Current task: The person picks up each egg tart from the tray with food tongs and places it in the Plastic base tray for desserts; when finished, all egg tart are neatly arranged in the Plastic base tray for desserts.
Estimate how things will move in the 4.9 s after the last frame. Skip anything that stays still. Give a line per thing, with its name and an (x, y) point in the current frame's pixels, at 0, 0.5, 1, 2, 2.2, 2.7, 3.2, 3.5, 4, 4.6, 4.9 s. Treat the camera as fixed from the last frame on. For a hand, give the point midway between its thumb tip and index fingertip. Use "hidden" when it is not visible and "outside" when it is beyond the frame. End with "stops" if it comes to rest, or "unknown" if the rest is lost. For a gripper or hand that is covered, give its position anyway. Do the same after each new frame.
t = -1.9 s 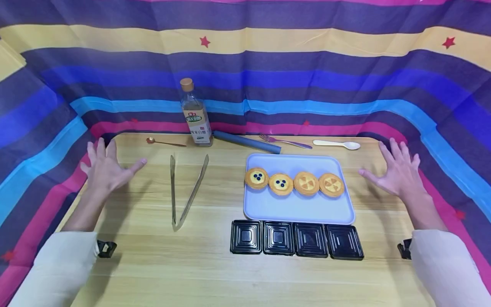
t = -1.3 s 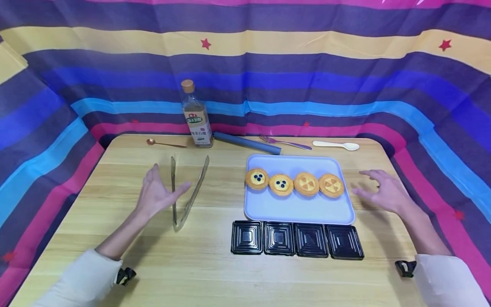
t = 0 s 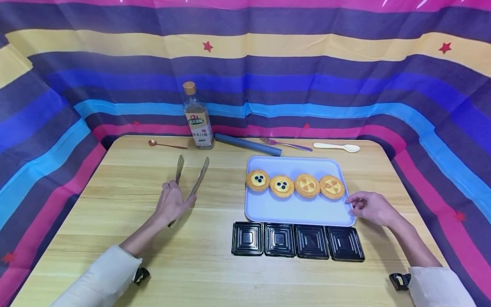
metal food tongs: (186, 187) (183, 178) (192, 174) (221, 179) (225, 180) (227, 179) (227, 179) (224, 178) (219, 182) (214, 202) (210, 215)
egg tart with blueberries: (258, 180) (258, 180) (258, 180) (258, 180) (258, 180) (258, 180) (258, 180) (256, 179) (253, 181) (251, 202) (251, 216)
left hand: (182, 195) (179, 184) (187, 176) (217, 180) (220, 182) (223, 181) (223, 180) (220, 181) (214, 185) (209, 205) (206, 218)

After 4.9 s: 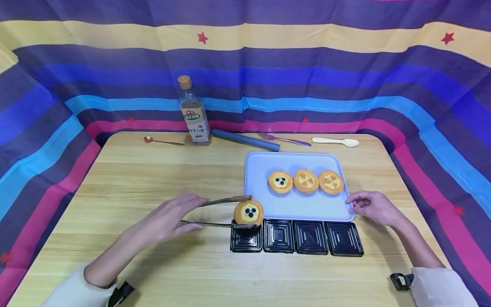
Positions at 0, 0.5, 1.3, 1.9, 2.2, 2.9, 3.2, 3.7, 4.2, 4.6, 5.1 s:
metal food tongs: (208, 213) (207, 229) (207, 229) (207, 227) (214, 216) (234, 185) (244, 178) stops
egg tart with blueberries: (249, 213) (249, 230) stops
left hand: (204, 216) (202, 232) (202, 233) (204, 229) (211, 218) (231, 187) (239, 181) (246, 180) (246, 180) (246, 180) (243, 183)

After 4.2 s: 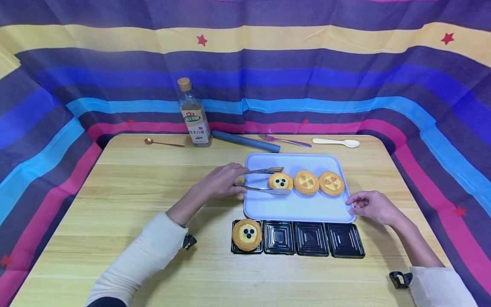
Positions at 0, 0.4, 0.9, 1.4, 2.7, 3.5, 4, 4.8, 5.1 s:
metal food tongs: (248, 180) (249, 180) (246, 182) (244, 196) (242, 227) (242, 229) (243, 228) (262, 191) (272, 181)
egg tart with blueberries: (281, 182) (281, 183) (279, 185) (281, 199) (280, 234) stops
left hand: (246, 182) (246, 182) (243, 185) (241, 198) (238, 230) (239, 233) (241, 231) (260, 194) (269, 184)

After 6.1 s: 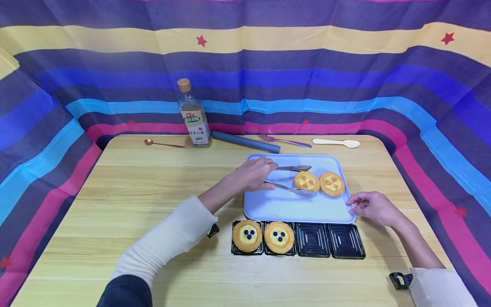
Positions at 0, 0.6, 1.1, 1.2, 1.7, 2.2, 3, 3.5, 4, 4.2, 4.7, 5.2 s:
metal food tongs: (278, 177) (279, 177) (277, 178) (277, 178) (280, 188) (278, 203) (283, 221) (282, 224) (281, 223) (280, 224) (282, 222) (288, 199)
egg tart with orange fruit pieces: (307, 182) (307, 182) (306, 184) (307, 184) (313, 196) (315, 215) (316, 237) stops
left hand: (276, 179) (276, 179) (275, 180) (275, 180) (278, 190) (277, 206) (280, 224) (278, 227) (277, 226) (277, 228) (279, 224) (288, 202)

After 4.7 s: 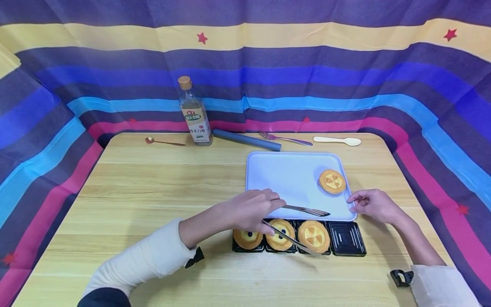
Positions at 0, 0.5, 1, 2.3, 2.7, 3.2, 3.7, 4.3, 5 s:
metal food tongs: (282, 220) (289, 197) (298, 176) (305, 176) (305, 176) (301, 178) (299, 188) (311, 202) (317, 220)
egg tart with orange fruit pieces: (332, 182) (332, 182) (332, 182) (333, 181) (333, 181) (329, 185) (331, 197) (345, 214) (349, 234)
left hand: (280, 222) (289, 200) (297, 179) (305, 179) (304, 179) (299, 182) (299, 191) (310, 206) (314, 226)
right hand: (352, 209) (352, 209) (352, 209) (352, 210) (352, 210) (352, 201) (350, 193) stops

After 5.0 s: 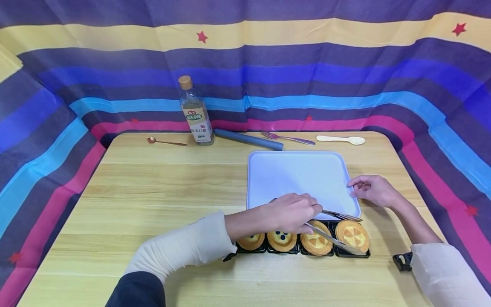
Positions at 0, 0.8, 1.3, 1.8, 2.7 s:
metal food tongs: (319, 221) (320, 223) (320, 223) (288, 201) hidden
left hand: (316, 228) (317, 231) (316, 231) (290, 204) unknown

